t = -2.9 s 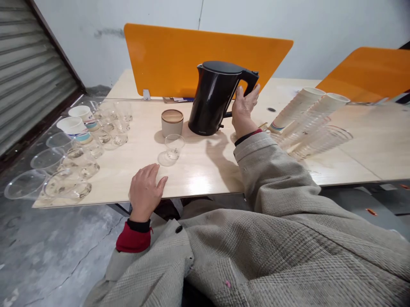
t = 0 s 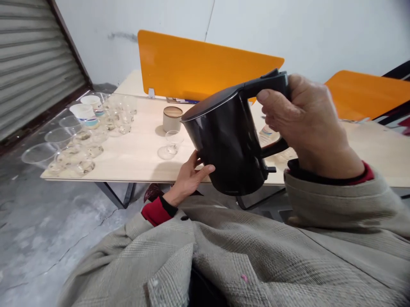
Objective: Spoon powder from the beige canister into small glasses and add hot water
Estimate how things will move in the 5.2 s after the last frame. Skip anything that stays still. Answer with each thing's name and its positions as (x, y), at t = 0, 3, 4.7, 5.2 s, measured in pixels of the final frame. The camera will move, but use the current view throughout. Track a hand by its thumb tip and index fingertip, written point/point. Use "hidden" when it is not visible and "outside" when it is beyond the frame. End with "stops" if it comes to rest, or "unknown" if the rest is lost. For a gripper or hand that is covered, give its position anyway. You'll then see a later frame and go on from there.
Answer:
left hand: (217, 165)/(211, 149) (205, 145)/(211, 151) (158, 146)/(154, 142) (160, 148)/(157, 143)

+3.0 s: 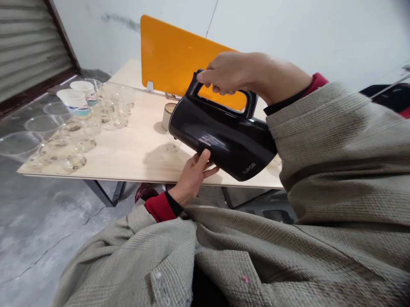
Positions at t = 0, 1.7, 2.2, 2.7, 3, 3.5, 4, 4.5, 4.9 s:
left hand: (211, 147)/(215, 152) (158, 144)/(153, 138) (160, 146)/(156, 140) (160, 146)/(156, 140) (159, 146)/(154, 140) (155, 148)/(149, 137) (164, 154)/(164, 140) (161, 155)/(163, 146) (163, 154)/(158, 142)

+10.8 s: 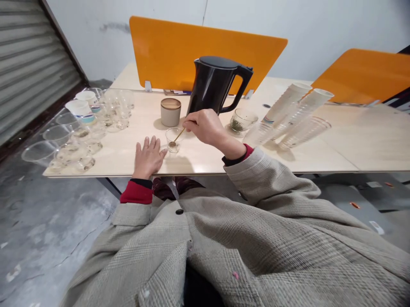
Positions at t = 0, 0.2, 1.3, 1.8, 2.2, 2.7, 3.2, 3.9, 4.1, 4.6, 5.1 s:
small gold spoon: (179, 135) (179, 134) (262, 102) (247, 118) stops
right hand: (187, 122)/(185, 130) (188, 121)/(186, 130) (282, 96)/(272, 100) (251, 109)/(253, 113) (204, 138)/(210, 120) (178, 152)/(186, 139) unknown

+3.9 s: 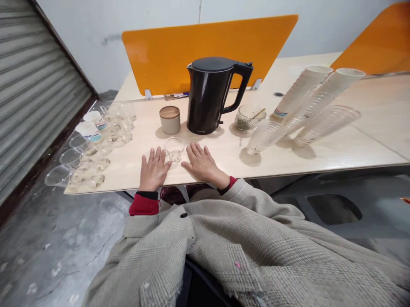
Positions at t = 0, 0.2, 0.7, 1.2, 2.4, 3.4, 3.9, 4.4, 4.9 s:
small clear plastic cup: (174, 150) (174, 150) (174, 150) (174, 150) (133, 147) (123, 148) (122, 148) (121, 149) (120, 144)
left hand: (169, 161)/(164, 150) (169, 161)/(164, 150) (168, 161)/(165, 150) (169, 161)/(164, 150) (166, 166)/(163, 161) stops

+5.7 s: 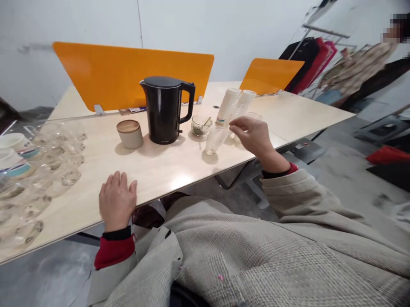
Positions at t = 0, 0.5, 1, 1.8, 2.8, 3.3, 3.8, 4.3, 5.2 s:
small clear plastic cup: hidden (219, 132) (222, 131) (135, 158) (129, 159) stops
beige canister: (131, 136) (131, 136) (131, 136) (131, 136) (131, 136) (130, 133) (133, 139) (143, 179) (144, 176)
round wooden canister lid: (128, 126) (128, 126) (128, 126) (128, 126) (128, 126) (129, 123) (136, 126) (144, 169) (172, 158)
left hand: (133, 181)/(127, 174) (133, 181)/(127, 174) (134, 181)/(127, 173) (134, 184)/(127, 175) (134, 185)/(128, 176) (134, 185)/(127, 176) (134, 183)/(119, 172) (155, 190)/(131, 164) (153, 185)/(131, 166)
right hand: (227, 128)/(224, 127) (219, 137)/(216, 139) (225, 127)/(223, 129) (140, 156)/(141, 162) (123, 135)/(129, 119) (123, 132)/(129, 115) (132, 138)/(131, 107) (139, 187)/(136, 158) (164, 162)/(169, 149)

